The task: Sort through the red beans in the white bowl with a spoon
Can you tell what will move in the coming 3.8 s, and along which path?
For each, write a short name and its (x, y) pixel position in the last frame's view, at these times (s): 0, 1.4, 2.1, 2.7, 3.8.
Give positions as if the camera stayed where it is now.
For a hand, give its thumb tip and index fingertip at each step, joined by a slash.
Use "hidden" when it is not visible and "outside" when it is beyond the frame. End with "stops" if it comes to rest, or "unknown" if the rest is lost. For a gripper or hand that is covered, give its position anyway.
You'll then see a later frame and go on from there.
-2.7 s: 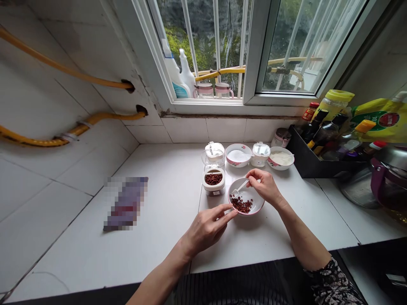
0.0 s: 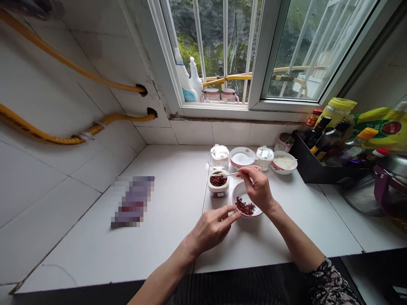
small white plastic spoon: (230, 174) (228, 180) (246, 192) (246, 191) (250, 186)
right hand: (242, 173)/(236, 174) (243, 185)/(230, 186) (253, 184)/(249, 188) (256, 182)/(251, 184) (259, 178)/(255, 181)

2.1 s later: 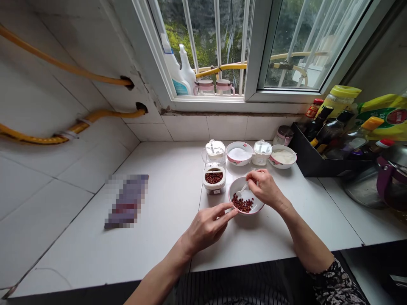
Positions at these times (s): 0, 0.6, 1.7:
right hand: (250, 179)/(246, 184) (253, 178)/(249, 180) (256, 174)/(252, 177)

